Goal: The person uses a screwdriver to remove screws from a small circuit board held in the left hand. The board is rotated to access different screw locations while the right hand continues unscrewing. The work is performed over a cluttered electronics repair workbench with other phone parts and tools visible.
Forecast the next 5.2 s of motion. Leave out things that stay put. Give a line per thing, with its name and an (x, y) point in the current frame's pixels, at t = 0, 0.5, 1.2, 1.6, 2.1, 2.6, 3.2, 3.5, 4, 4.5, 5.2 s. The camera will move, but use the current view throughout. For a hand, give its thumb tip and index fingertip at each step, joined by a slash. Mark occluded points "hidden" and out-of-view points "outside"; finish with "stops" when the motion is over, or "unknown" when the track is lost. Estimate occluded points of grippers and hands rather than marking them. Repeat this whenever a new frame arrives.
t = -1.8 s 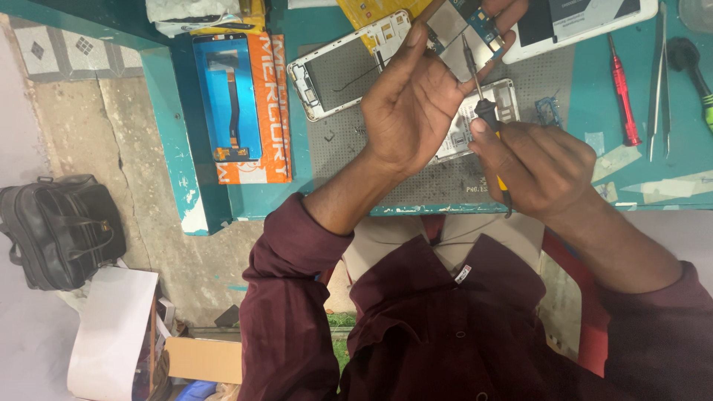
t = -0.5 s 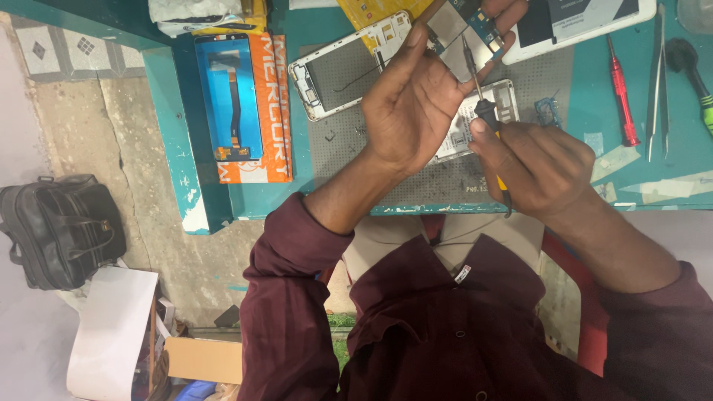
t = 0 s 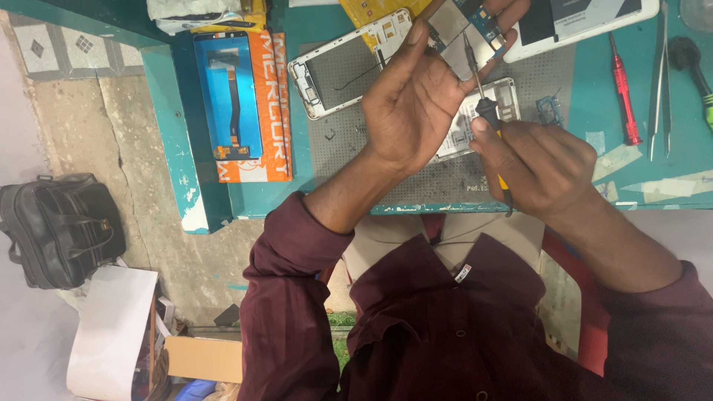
left hand: (414, 32)/(465, 1) (412, 34)/outside (410, 33)/(457, 15) (411, 36)/(457, 20) (410, 37)/(460, 18) (413, 33)/(464, 19) (412, 35)/(463, 20) (412, 34)/(463, 24) (412, 35)/(460, 19) stops

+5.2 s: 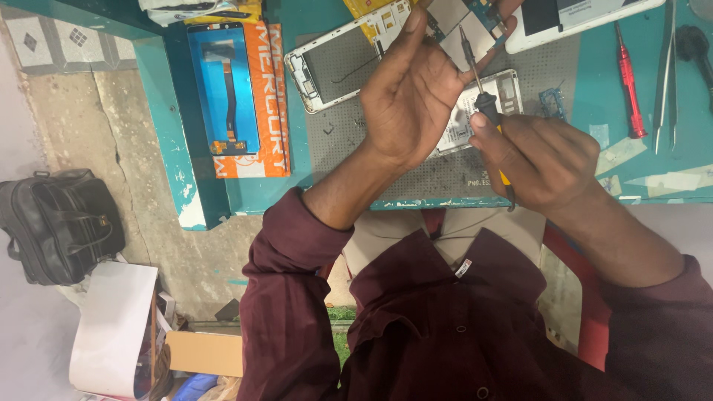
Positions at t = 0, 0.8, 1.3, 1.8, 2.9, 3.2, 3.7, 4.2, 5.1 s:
left hand: (410, 26)/(459, 2) (414, 26)/(458, 7) (413, 25)/(455, 16) (413, 25)/(461, 14) (412, 15)/outside (414, 17)/outside (412, 21)/(463, 1) (410, 19)/outside (408, 24)/outside
right hand: (482, 137)/(475, 115) (490, 132)/(471, 114) (499, 135)/(465, 122) (491, 137)/(465, 123) (482, 145)/(464, 123) (485, 143)/(466, 124) (492, 135)/(479, 113) (487, 133)/(487, 104) (491, 132)/(490, 106)

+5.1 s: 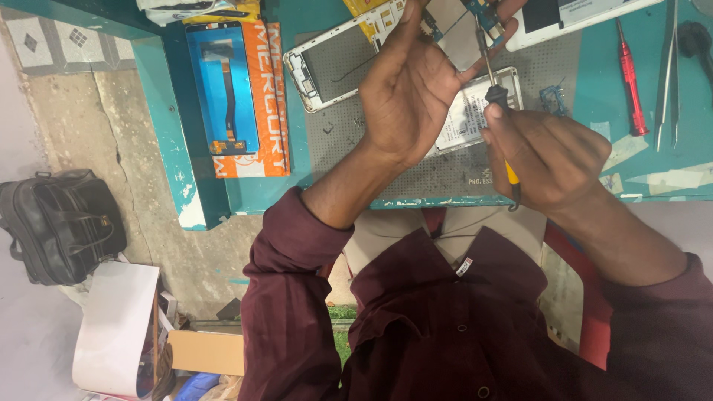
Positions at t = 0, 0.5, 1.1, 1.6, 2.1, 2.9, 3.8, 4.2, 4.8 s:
black and yellow screwdriver-like tool: (498, 99) (498, 100) (496, 102) (498, 101) (498, 100) (496, 101) (484, 111) stops
right hand: (492, 131)/(491, 105) (490, 131)/(490, 104) (496, 130)/(492, 110) (492, 129)/(491, 107) (497, 133)/(492, 107) (493, 136)/(488, 110) (486, 138)/(477, 119) stops

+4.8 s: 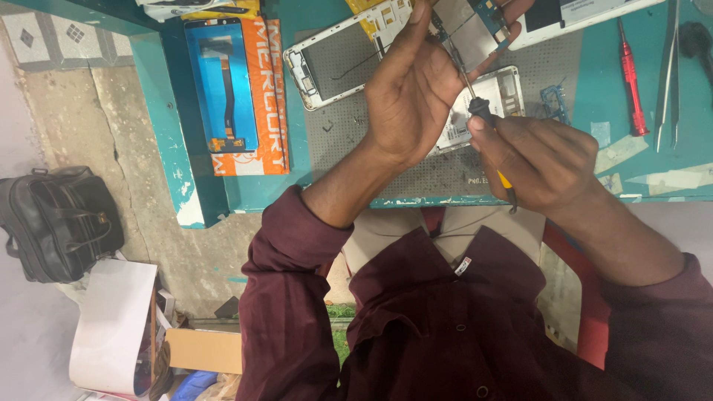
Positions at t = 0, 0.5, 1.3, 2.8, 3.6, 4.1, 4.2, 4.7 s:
left hand: (415, 22)/outside (418, 21)/outside (416, 3)/outside (409, 8)/(472, 13) (412, 9)/(473, 10) (409, 12)/(471, 10) (407, 12)/(470, 11) (407, 12)/(471, 3)

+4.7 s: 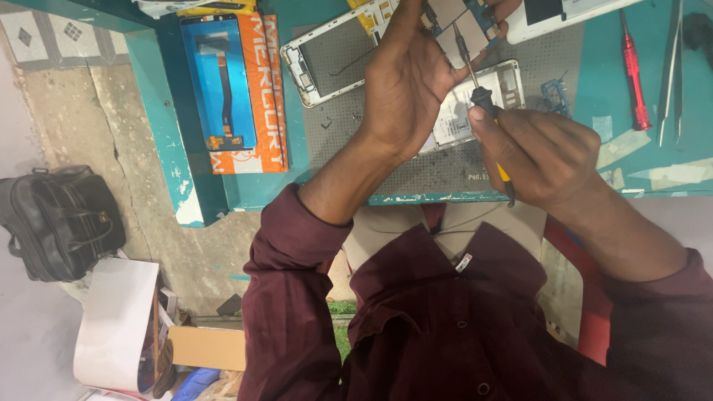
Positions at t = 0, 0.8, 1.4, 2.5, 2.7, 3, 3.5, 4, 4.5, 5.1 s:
left hand: (406, 6)/outside (404, 0)/outside (406, 8)/outside (404, 5)/outside (403, 5)/outside (402, 5)/outside (399, 5)/(475, 13) (410, 9)/(475, 3) (409, 10)/outside (408, 1)/outside

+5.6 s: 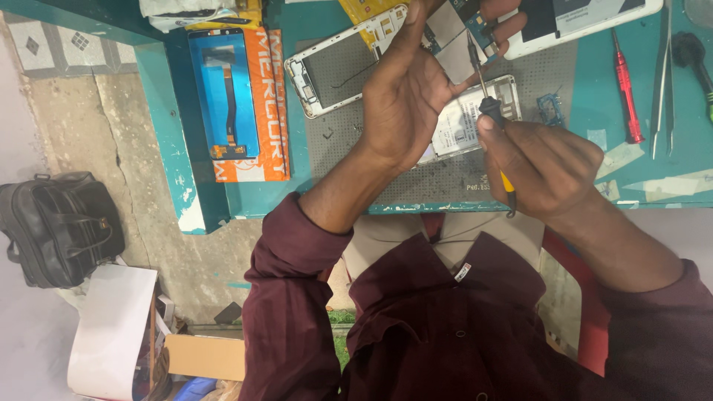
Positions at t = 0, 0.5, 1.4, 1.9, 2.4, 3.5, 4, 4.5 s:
black and yellow screwdriver-like tool: (491, 110) (491, 110) (490, 112) (490, 114) (491, 113) (480, 120) stops
left hand: (407, 19)/outside (409, 23)/outside (395, 13)/(468, 6) (397, 11)/(467, 7) (398, 10)/(468, 8) (406, 19)/(466, 11) (401, 21)/(459, 9) (403, 19)/(468, 22)
right hand: (495, 137)/(485, 116) (496, 136)/(484, 116) (494, 136)/(484, 117) (494, 142)/(486, 120) (493, 140)/(484, 118) (493, 139)/(473, 128) (491, 142)/(474, 125) (493, 144)/(472, 131)

